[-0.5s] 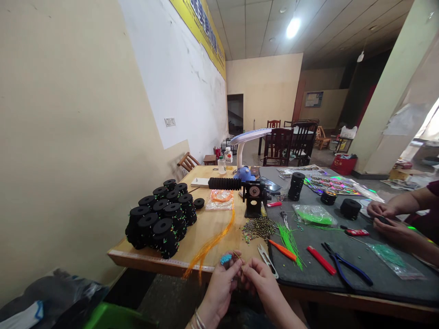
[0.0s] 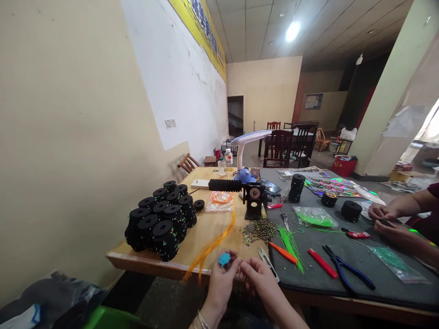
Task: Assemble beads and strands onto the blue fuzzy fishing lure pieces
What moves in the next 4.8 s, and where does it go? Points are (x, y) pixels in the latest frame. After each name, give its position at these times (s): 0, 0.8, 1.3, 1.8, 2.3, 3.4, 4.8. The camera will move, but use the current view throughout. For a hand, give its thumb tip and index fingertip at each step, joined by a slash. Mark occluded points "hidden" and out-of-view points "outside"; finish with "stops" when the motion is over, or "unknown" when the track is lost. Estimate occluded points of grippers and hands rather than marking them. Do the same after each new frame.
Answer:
blue fuzzy lure piece: (224, 260) (223, 253) (223, 250) (223, 248) (223, 244) (225, 240) (230, 240)
left hand: (242, 258)/(235, 255) (239, 251)/(233, 248) (239, 249)/(233, 244) (237, 247)/(233, 243) (236, 243)/(232, 239) (237, 238)/(233, 235) (241, 239)/(238, 236)
right hand: (240, 260)/(243, 273) (236, 259)/(239, 263) (237, 261)/(240, 261) (237, 259)/(240, 261) (237, 253)/(239, 257) (238, 246)/(240, 252) (240, 245)/(244, 251)

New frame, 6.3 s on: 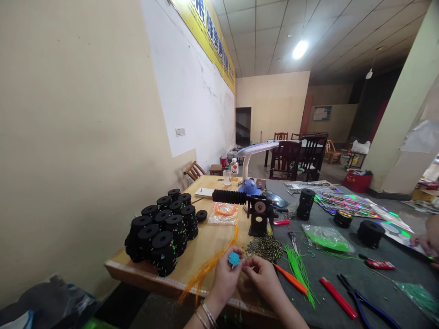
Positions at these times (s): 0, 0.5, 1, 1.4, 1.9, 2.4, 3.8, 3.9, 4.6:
blue fuzzy lure piece: (233, 260) (236, 261) (234, 256) (235, 256) (239, 262) (246, 275) (242, 287) (243, 287) (238, 283)
silver thread snips: hidden hidden hidden hidden (274, 291) (274, 291) (270, 282) (270, 282) (275, 294)
left hand: (244, 259)/(243, 256) (245, 261)/(246, 259) (245, 255)/(243, 252) (245, 256)/(244, 253) (248, 262)/(249, 260) (247, 278)/(255, 278) (256, 286)/(255, 291) (257, 287)/(255, 292) (253, 284)/(249, 289)
right hand: (244, 265)/(246, 273) (245, 265)/(247, 272) (245, 264)/(246, 269) (245, 263)/(244, 266) (251, 251)/(249, 252) (253, 244)/(254, 251) (263, 288)/(259, 274) (262, 289)/(259, 274) (311, 271)/(306, 269)

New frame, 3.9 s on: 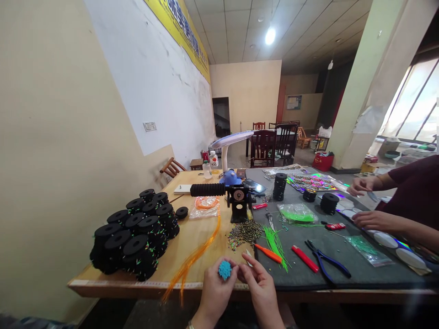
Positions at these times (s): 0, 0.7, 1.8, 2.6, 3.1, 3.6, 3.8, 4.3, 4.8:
red lighter: (305, 259) hidden hidden (249, 265) (250, 265) (250, 264) (247, 265) (248, 265) (251, 264)
silver thread snips: (249, 260) (254, 268) hidden hidden hidden hidden hidden hidden hidden
right hand: (242, 267)/(240, 255) (284, 243)/(280, 242) unknown

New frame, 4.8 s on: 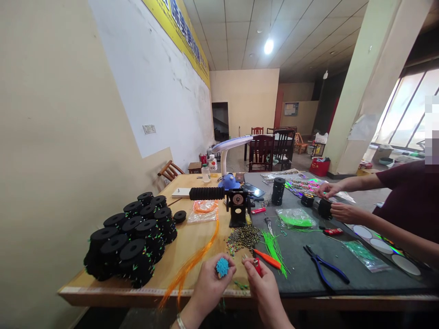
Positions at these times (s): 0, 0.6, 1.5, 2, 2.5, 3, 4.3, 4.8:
blue fuzzy lure piece: (222, 267) (225, 274) (214, 274) (210, 276) stops
red lighter: (250, 269) (254, 268) (295, 262) stops
left hand: (235, 268)/(234, 271) (237, 273)/(235, 277) (231, 272)/(228, 277) (228, 276)/(225, 282) (218, 280)/(219, 279) (220, 282)/(221, 286) (221, 271)/(219, 283) (221, 272)/(219, 280)

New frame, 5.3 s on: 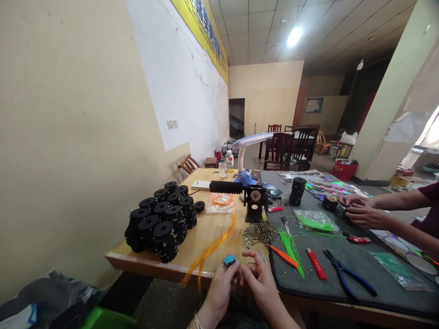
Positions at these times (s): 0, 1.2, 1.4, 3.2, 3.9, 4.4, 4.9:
blue fuzzy lure piece: (229, 260) (226, 258) (225, 249) hidden (230, 245) (236, 236) (279, 230)
left hand: (241, 260)/(236, 270) (239, 255)/(237, 259) (238, 248)/(235, 249) unknown
right hand: (242, 265)/(242, 256) (240, 261)/(239, 261) (235, 267)/(238, 277) (236, 240)/(234, 250) (241, 249)/(244, 257) (249, 263)/(252, 272) (263, 259)/(264, 265)

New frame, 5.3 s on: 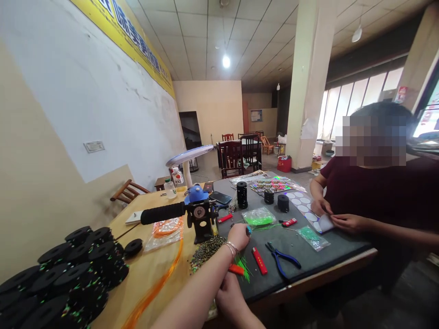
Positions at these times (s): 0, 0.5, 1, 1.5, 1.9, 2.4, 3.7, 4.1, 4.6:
blue fuzzy lure piece: (248, 230) (249, 233) (211, 238) (167, 294) (167, 295) (168, 296) (170, 302) (178, 293) (176, 293)
left hand: (251, 235)/(248, 235) (251, 237)/(249, 235) (224, 239)/(221, 243) (182, 291)/(184, 296) (180, 295)/(183, 296) (183, 296)/(184, 299) (184, 294)/(189, 291) (190, 290)/(193, 289) (190, 290)/(191, 296)
right hand: (206, 285)/(202, 278) (208, 283)/(205, 270) (208, 279)/(214, 286) (181, 298)/(187, 308) (180, 297)/(188, 307) (182, 296)/(189, 307) (187, 287)/(196, 296) (190, 278)/(197, 285) (192, 270)/(199, 278)

